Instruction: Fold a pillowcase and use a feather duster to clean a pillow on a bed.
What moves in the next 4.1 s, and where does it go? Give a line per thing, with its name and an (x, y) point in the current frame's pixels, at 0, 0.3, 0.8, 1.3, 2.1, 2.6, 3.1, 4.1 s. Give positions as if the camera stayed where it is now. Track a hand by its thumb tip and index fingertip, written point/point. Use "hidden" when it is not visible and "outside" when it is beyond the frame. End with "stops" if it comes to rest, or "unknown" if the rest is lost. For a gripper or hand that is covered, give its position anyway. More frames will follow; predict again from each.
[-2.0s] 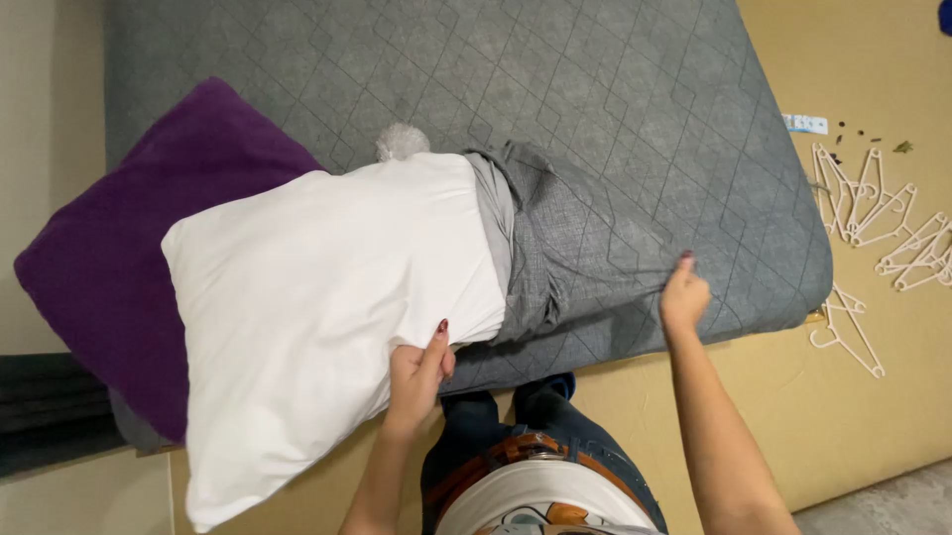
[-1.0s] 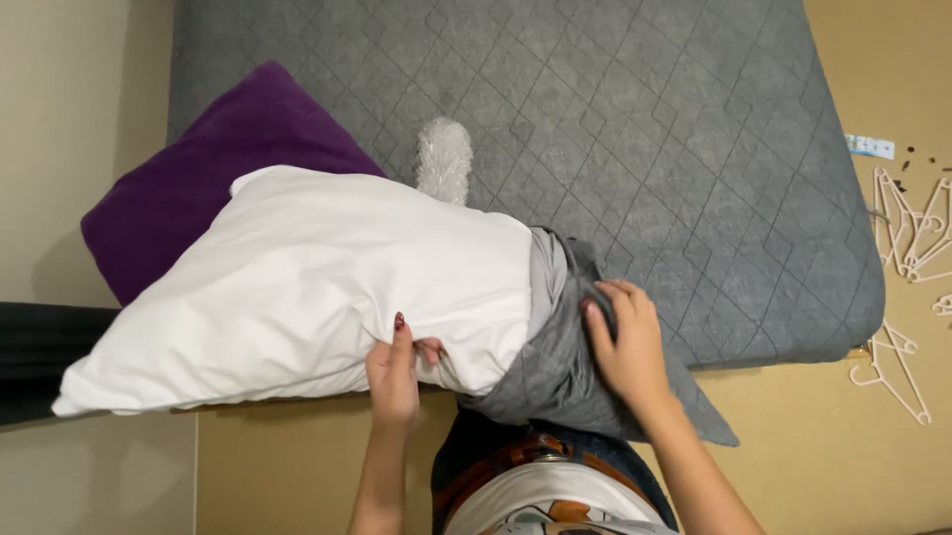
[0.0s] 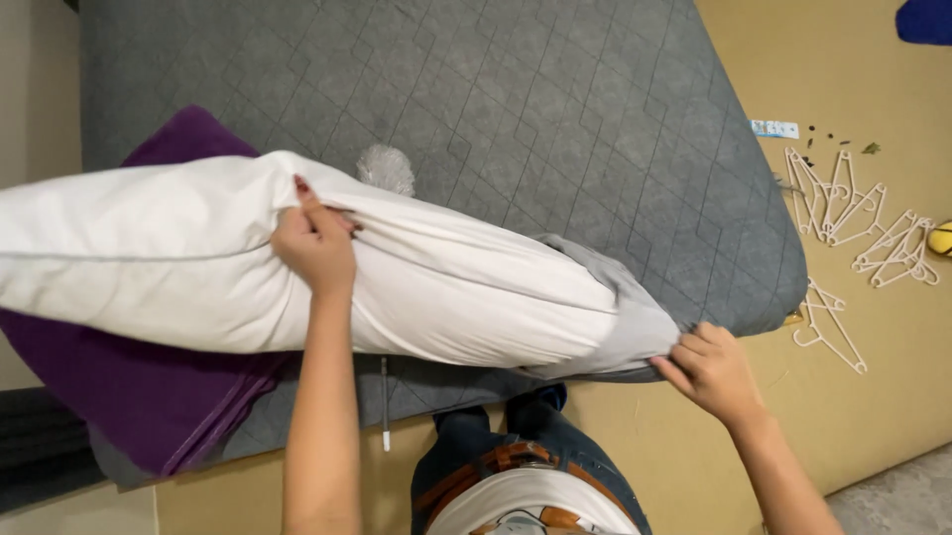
white pillow: (283, 267) (317, 299) (352, 361) (356, 359) (557, 118) (533, 106) stops
gray pillowcase: (622, 320) (637, 325) (620, 293) (620, 293) (620, 293) (627, 321) (628, 317) (683, 471)
left hand: (305, 188)/(332, 226) (283, 264)/(324, 298) (152, 480)/(167, 462) (145, 435)/(152, 439) (324, 224)/(329, 205) (531, 339)/(530, 331) (533, 292)/(550, 304) (476, 371)/(480, 340)
right hand: (655, 361)/(681, 365) (677, 380)/(684, 369) (577, 316)/(587, 331) (589, 303)/(602, 336) (921, 137)/(887, 158) (620, 359)/(627, 332) (612, 374)/(602, 362) unknown

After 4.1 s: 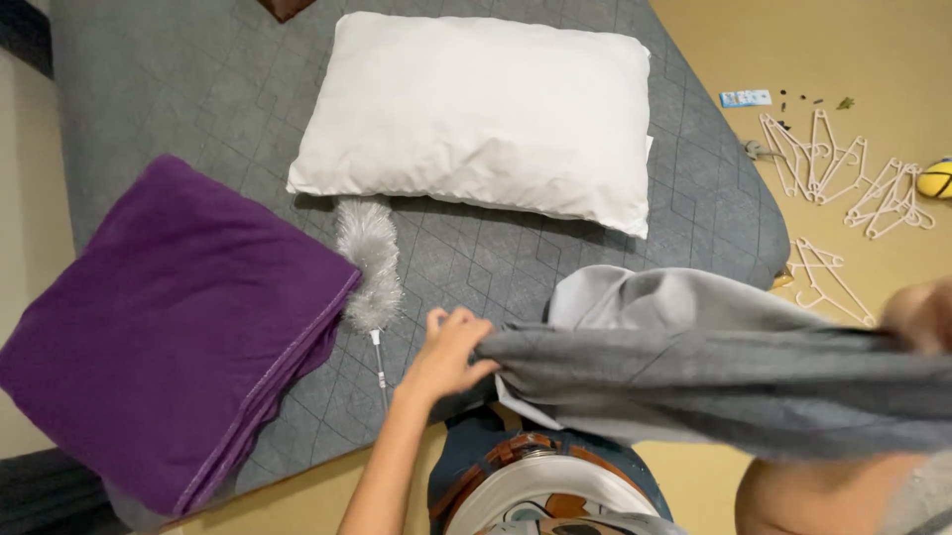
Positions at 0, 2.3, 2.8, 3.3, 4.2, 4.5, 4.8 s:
gray pillowcase: (699, 364) (536, 299) (502, 238) (492, 130) outside (557, 140) (517, 211)
left hand: (490, 363)/(487, 332) (350, 206)/(358, 205) (368, 379)/(371, 375) (240, 238)/(223, 224) (105, 94)/(109, 93) (317, 300)/(315, 306) (412, 399)/(408, 380)

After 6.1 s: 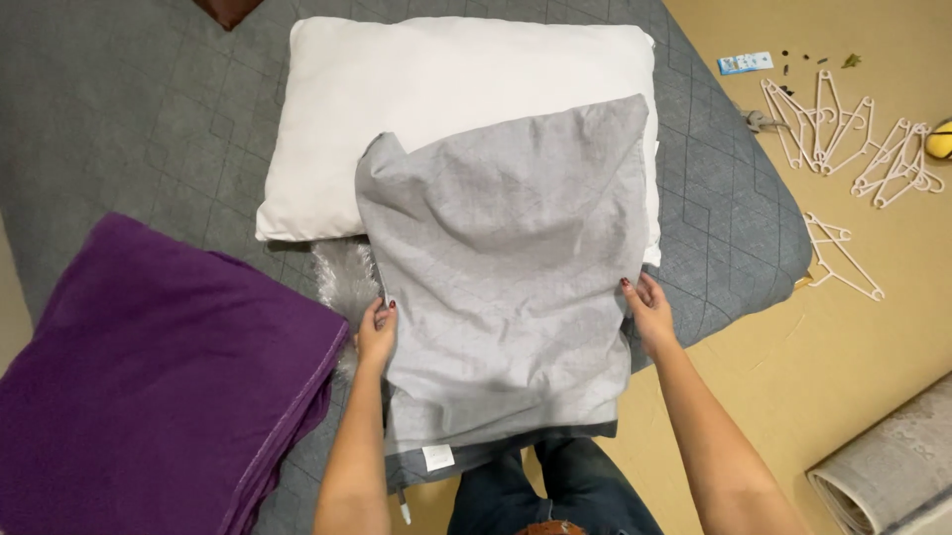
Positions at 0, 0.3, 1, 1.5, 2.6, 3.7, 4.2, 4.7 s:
gray pillowcase: (506, 290) (504, 291) (523, 321) (582, 335) (551, 313) (511, 372) (511, 370) (503, 375)
left hand: (395, 308)/(380, 301) (400, 306)/(396, 310) (331, 329)/(344, 316) (127, 289)/(146, 290) (265, 429)/(268, 420) (429, 335)/(417, 304) (409, 343)/(394, 326) (397, 409)/(383, 399)
right hand: (625, 285)/(637, 274) (617, 293)/(617, 292) (733, 306)/(735, 316) outside (817, 344)/(810, 345) (593, 312)/(591, 276) (634, 420)/(633, 409) (636, 444)/(632, 435)

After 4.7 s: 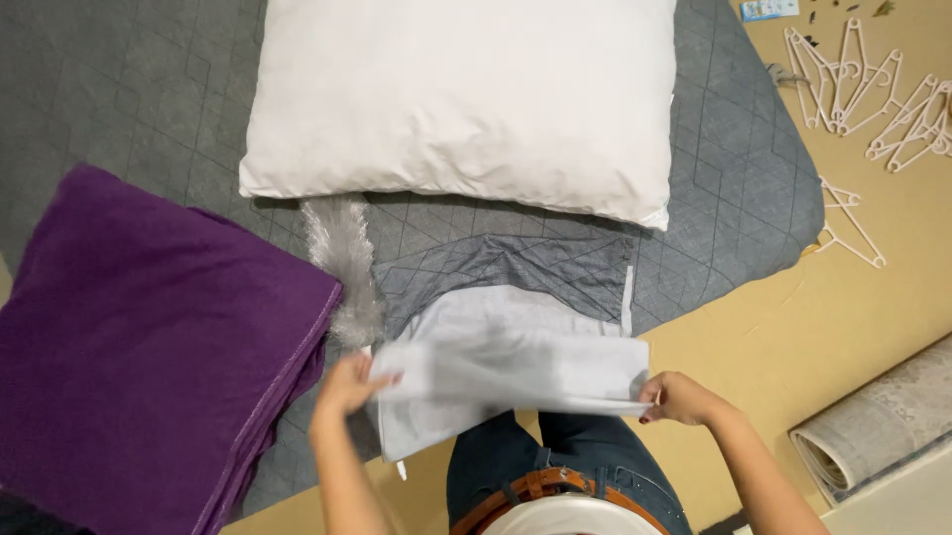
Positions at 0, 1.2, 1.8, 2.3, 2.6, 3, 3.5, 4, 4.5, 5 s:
gray pillowcase: (506, 342) (516, 342) (520, 352) (512, 377) (515, 388) (523, 381) (520, 388) (508, 329) stops
left hand: (395, 375)/(381, 363) (391, 297)/(385, 287) (369, 283)/(367, 277) (390, 383)/(423, 364) (389, 446)/(415, 420) (358, 471)/(381, 436) (369, 403)/(356, 395) (370, 274)/(355, 231) (452, 439)/(441, 405) (418, 470)/(445, 419)
right hand: (643, 415)/(640, 406) (669, 273)/(664, 272) (732, 287)/(723, 282) (548, 335)/(523, 299) (527, 390)/(498, 354) (649, 334)/(644, 296) (727, 287)/(721, 292) (681, 233)/(656, 211) (630, 382)/(622, 357) (608, 416)/(600, 392)

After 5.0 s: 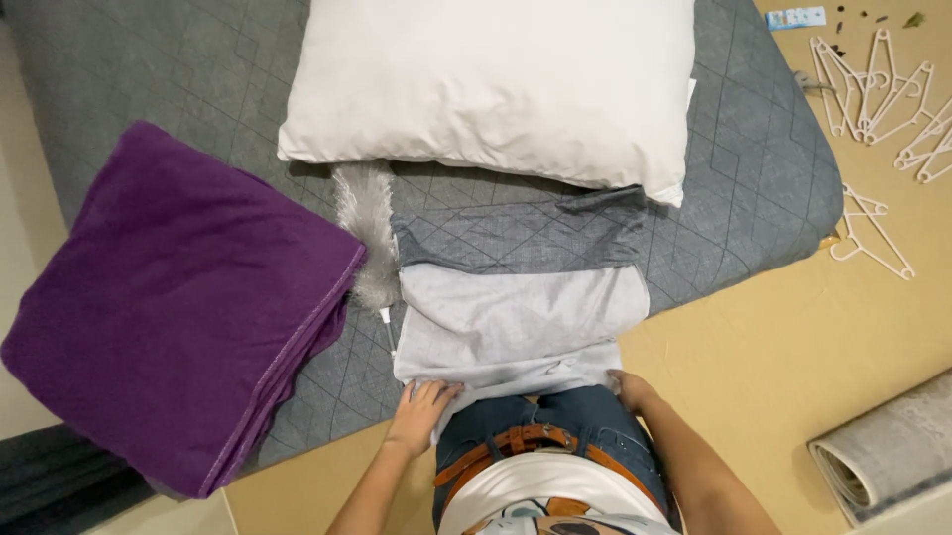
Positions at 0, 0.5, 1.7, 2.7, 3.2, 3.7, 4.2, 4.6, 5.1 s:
gray pillowcase: (518, 305) (524, 298) (541, 278) (537, 342) (555, 408) (528, 350) (511, 300) (525, 290) (536, 277)
left hand: (428, 436)/(456, 389) (426, 333)/(430, 320) (417, 330)/(401, 329) (348, 459)/(369, 432) (363, 518)/(365, 510) (379, 404)/(378, 412) (380, 239)/(380, 241) (390, 218)/(387, 217) (436, 356)/(415, 349)
right hand: (616, 400)/(608, 377) (652, 321)/(651, 318) (652, 335)/(651, 344) (836, 510)/(817, 454) unknown

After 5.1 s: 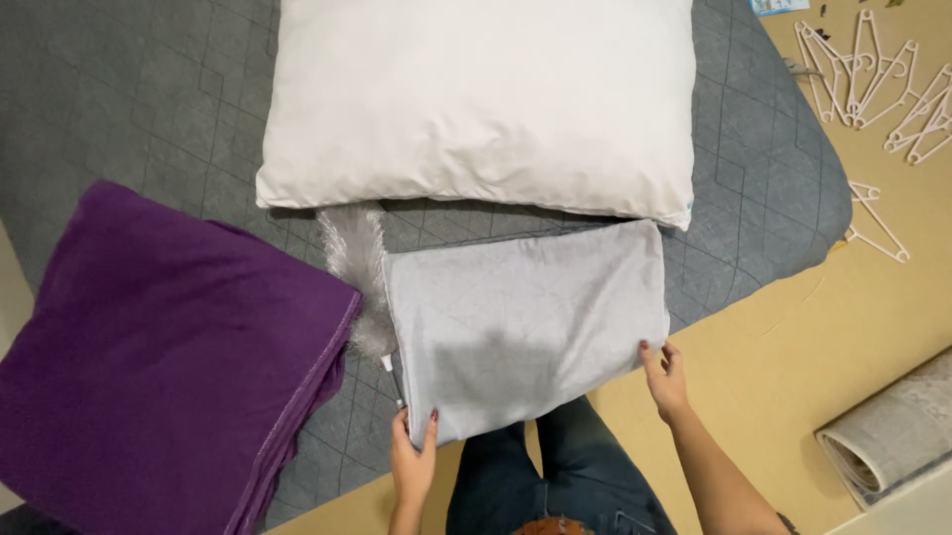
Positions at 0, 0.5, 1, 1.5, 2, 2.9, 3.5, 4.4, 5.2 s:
gray pillowcase: (528, 327) (518, 319) (519, 326) (551, 313) (467, 273) (496, 336) (501, 330) (448, 477) (106, 390)
left hand: (427, 418)/(405, 410) (416, 420)/(420, 411) (375, 401)/(383, 399) (290, 306)/(267, 243) (92, 219)/(30, 166) (354, 453)/(350, 445) (383, 426)/(372, 434) outside outside
right hand: (650, 344)/(662, 344) (628, 356)/(636, 350) (665, 400)/(666, 400) (886, 297)/(874, 278) (917, 176)/(918, 152) (664, 441)/(656, 435) (646, 412)/(646, 401) (709, 249)/(688, 250) (297, 251)/(307, 249)

